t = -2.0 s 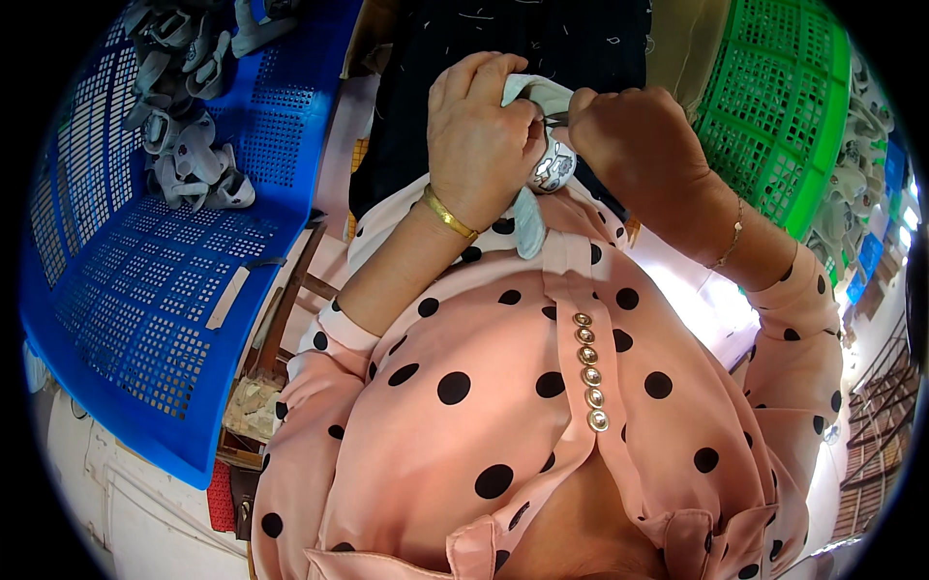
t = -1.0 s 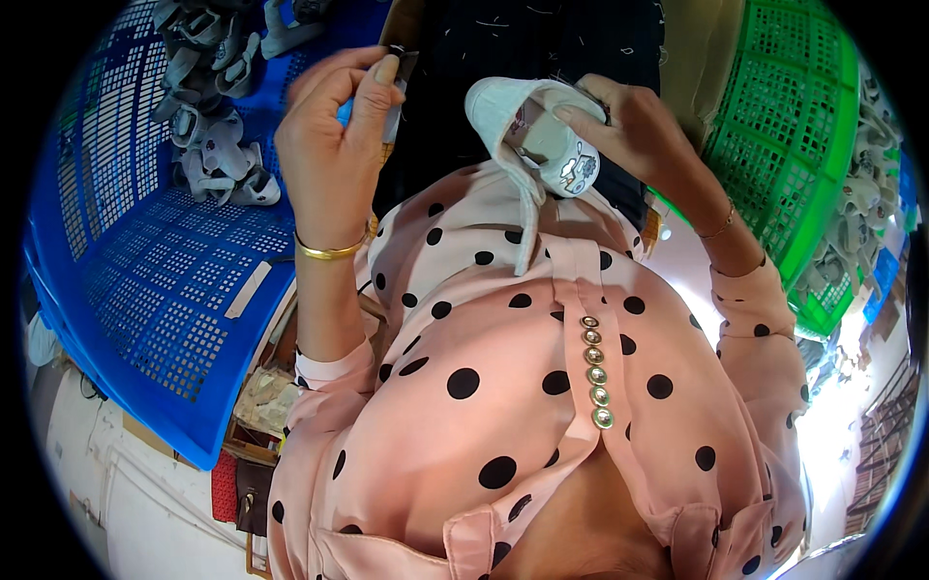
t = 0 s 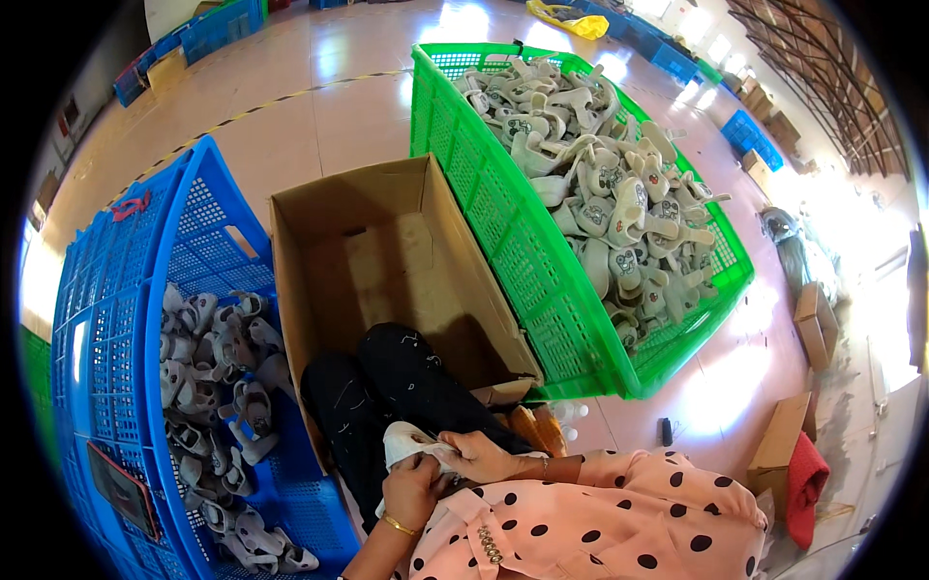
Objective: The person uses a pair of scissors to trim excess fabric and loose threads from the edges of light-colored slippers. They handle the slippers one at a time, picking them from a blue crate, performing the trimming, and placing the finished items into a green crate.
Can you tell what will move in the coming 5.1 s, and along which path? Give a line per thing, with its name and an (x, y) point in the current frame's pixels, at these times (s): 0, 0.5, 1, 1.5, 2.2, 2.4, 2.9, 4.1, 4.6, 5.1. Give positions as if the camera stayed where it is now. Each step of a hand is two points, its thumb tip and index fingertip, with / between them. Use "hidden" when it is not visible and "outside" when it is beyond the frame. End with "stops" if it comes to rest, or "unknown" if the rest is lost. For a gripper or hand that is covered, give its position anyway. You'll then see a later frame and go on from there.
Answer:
light grey baby slipper with strap: (414, 449) (396, 378) (371, 396) hidden hidden hidden hidden hidden hidden hidden
light grey baby slipper with strap: hidden hidden hidden hidden (296, 422) (270, 422) (390, 475) (417, 461) (416, 449) (412, 446)
small metal thread scissors: (448, 388) (467, 363) (442, 370) (611, 211) (430, 355) (428, 343) (392, 419) (451, 435) (431, 414) (439, 407)
small blue lighter: (354, 440) (378, 402) (358, 419) hidden hidden hidden hidden hidden hidden hidden
left hand: (448, 479)/(434, 470) (400, 430)/(397, 429) (381, 438)/(383, 438) (282, 432)/(275, 424) (290, 420)/(288, 424) (282, 436)/(280, 433) (375, 489)/(373, 474) (421, 474)/(406, 445) (404, 435)/(398, 427) (402, 442)/(398, 427)
right hand: (440, 455)/(436, 443) (439, 381)/(439, 387) (416, 386)/(419, 392) (605, 181)/(594, 195) (414, 354)/(431, 353) (414, 344)/(412, 350) (403, 445)/(399, 436) (439, 444)/(475, 467) (431, 424)/(440, 437) (440, 414)/(446, 421)

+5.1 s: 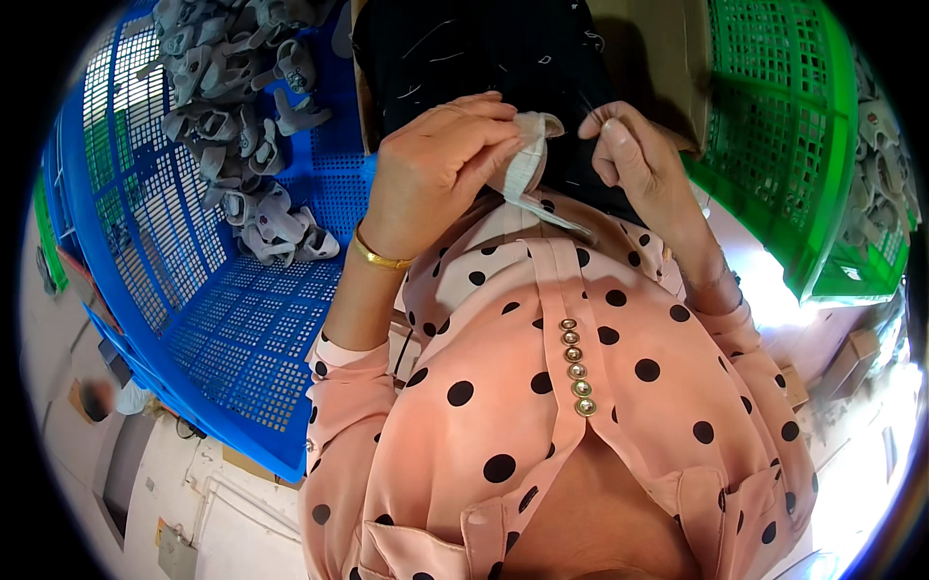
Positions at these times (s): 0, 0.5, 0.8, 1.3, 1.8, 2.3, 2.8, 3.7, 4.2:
light grey baby slipper with strap: (524, 157) (520, 167) (521, 170) (529, 163) (552, 168) (549, 166) (545, 171) stops
small metal thread scissors: (594, 116) (539, 134) (529, 127) (566, 117) (599, 117) (591, 120) (585, 129) (551, 128) (569, 132)
left hand: (510, 145)/(514, 118) (492, 105)/(493, 108) (488, 98)/(489, 92) (541, 195)/(545, 121) (509, 154)/(510, 138) (478, 124)/(485, 121) (512, 155)/(510, 152) (473, 156)/(473, 150) (513, 151)/(487, 169)
right hand: (598, 128)/(590, 140) (531, 157)/(579, 142) (530, 147)/(577, 137) (537, 150)/(542, 87) (570, 137)/(571, 109) (560, 144)/(571, 110) (558, 149)/(564, 117) (532, 154)/(549, 128) (547, 150)/(561, 118)

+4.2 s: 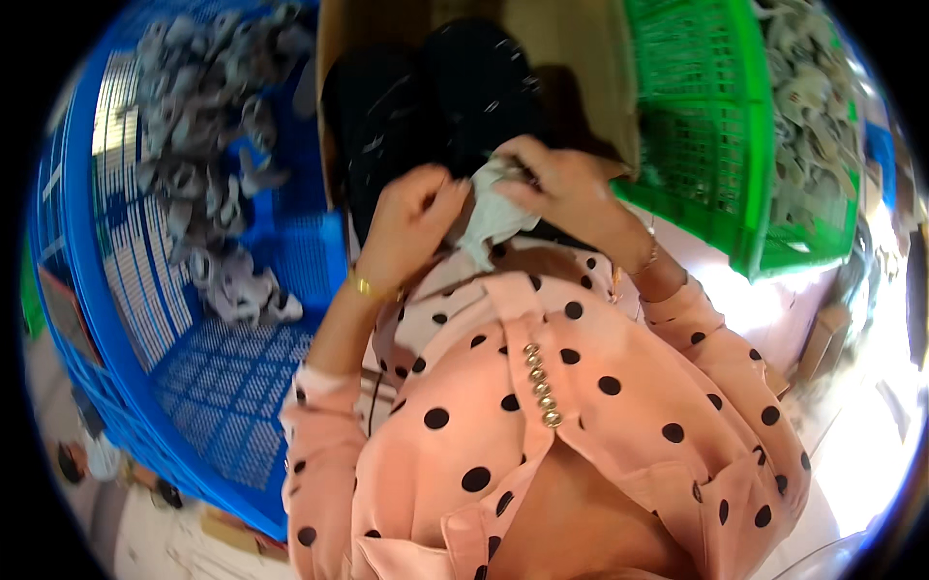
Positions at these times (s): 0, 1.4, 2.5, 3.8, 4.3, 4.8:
light grey baby slipper with strap: (495, 207) (496, 177) (490, 244) (473, 236) stops
small metal thread scissors: (518, 171) (523, 132) (517, 174) (495, 180) (487, 183) (503, 171)
left hand: (471, 193)/(449, 212) (480, 250)/(500, 234) (466, 216)/(466, 236) (442, 204)/(452, 214) (449, 210)/(457, 207) (444, 212)/(452, 210)
right hand: (500, 189)/(510, 160) (504, 143)/(524, 127) (489, 198)/(499, 188) (486, 196)/(534, 184) (477, 201)/(525, 190) (486, 191)/(531, 173)

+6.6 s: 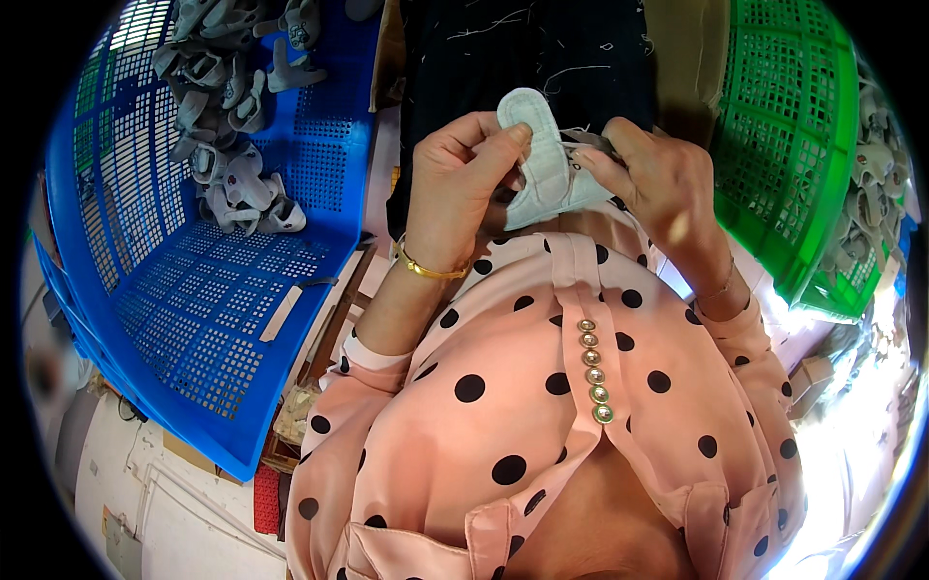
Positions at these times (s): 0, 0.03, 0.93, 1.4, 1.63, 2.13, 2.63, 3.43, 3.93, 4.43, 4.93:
light grey baby slipper with strap: (553, 180) (553, 180) (557, 176) (540, 171) (528, 169) (530, 162) (555, 156) (553, 155) (555, 149) (541, 159) (596, 80)
small metal thread scissors: (589, 141) (589, 141) (595, 109) (626, 60) (558, 117) (549, 101) (604, 91) (573, 176) (570, 171) (619, 145) (695, 125)
left hand: (525, 130)/(525, 151) (524, 130)/(525, 151) (521, 128)/(529, 146) (494, 111)/(502, 134) (491, 94)/(505, 112) (488, 93)/(489, 89) (527, 171)/(542, 156) (522, 168)/(536, 156) (528, 168)/(536, 155) (504, 151)/(484, 116) (581, 175)/(584, 141)
right hand: (576, 160)/(630, 166) (576, 159)/(628, 165) (586, 133)/(619, 133) (606, 70)/(610, 56) (543, 127)/(560, 119) (537, 122)/(561, 124) (586, 108)/(614, 106) (568, 196)/(617, 194) (566, 195)/(613, 190) (607, 168)/(606, 161) (624, 114)/(635, 56)

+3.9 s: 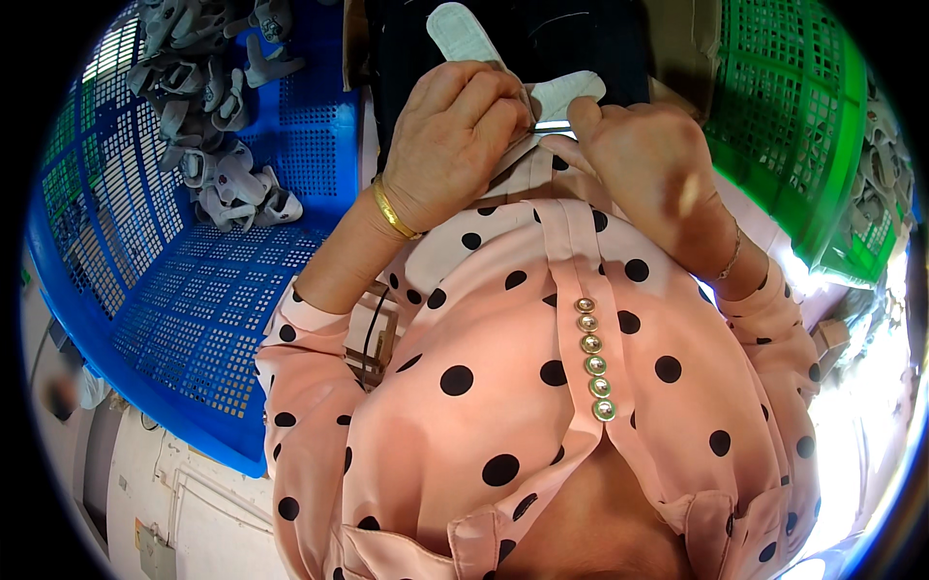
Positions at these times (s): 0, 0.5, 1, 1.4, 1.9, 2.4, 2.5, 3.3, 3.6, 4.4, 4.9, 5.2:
light grey baby slipper with strap: (537, 104) (522, 116) (563, 15) (558, 135) (537, 169) (534, 172) (534, 173) (547, 170) (543, 168) (522, 177) stops
small metal thread scissors: (557, 126) (608, 93) (689, 56) (658, 53) (601, 62) (571, 63) (569, 65) (578, 27) (604, 37) (573, 103) (545, 108) (545, 107)
left hand: (511, 128)/(517, 112) (478, 111)/(455, 77) (562, 126)/(558, 84) (572, 114)/(541, 81) (505, 68)/(519, 92) (499, 77)/(514, 109) (499, 79)/(514, 110) (517, 87)/(531, 108) (515, 83)/(526, 108) (506, 88)/(509, 112) (504, 90)/(512, 108) (503, 90)/(519, 101)
right hand: (555, 153)/(607, 143) (596, 118)/(597, 112) (601, 48)/outside (605, 72)/(581, 59) (559, 86)/(604, 56) (554, 85)/(627, 78) (552, 86)/(625, 78) (573, 53)/(592, 26) (585, 44)/(602, 29) (550, 136)/(599, 99) (538, 125)/(593, 104) (536, 124)/(594, 103)

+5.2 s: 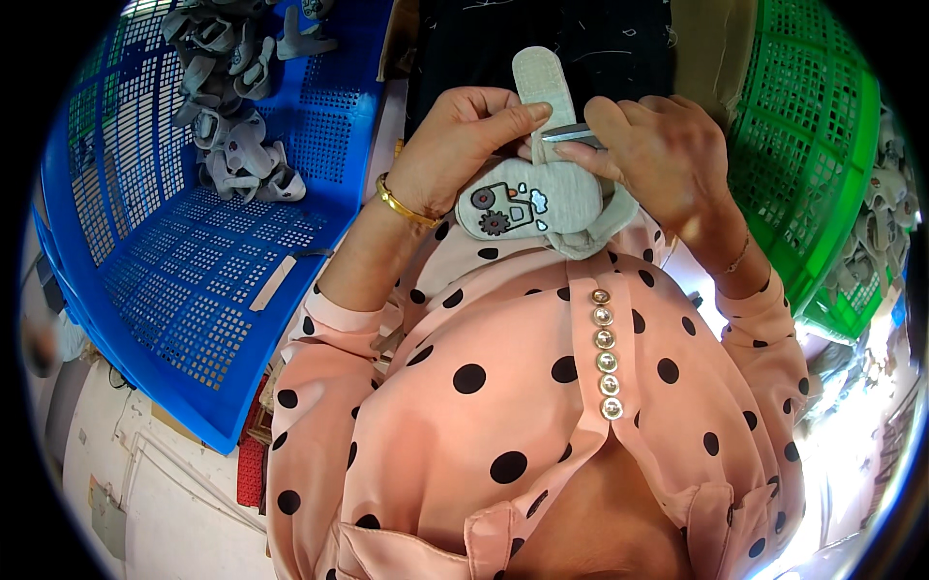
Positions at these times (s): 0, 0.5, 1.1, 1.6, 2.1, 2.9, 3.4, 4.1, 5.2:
light grey baby slipper with strap: (546, 199) (546, 198) (561, 183) (559, 181) (574, 141) (577, 114) (587, 122) (571, 142) (573, 165)
small metal thread scissors: (576, 133) (574, 135) (599, 93) (605, 85) (653, 117) (623, 98) (632, 108) (652, 175) (632, 107)
left hand: (543, 111)/(553, 124) (545, 109)/(552, 125) (545, 107)/(536, 108) (515, 100)/(503, 97) (536, 100)/(531, 115) (576, 179)/(565, 152) (568, 115)/(565, 109) (575, 116)/(573, 106) (587, 116)/(589, 109)
right hand: (565, 148)/(622, 139) (564, 142)/(620, 143) (568, 109)/(572, 113) (571, 98)/(577, 119) (633, 123)/(648, 98) (620, 114)/(629, 99) (625, 114)/(628, 105) (648, 189)/(628, 214) (688, 133)/(680, 110)

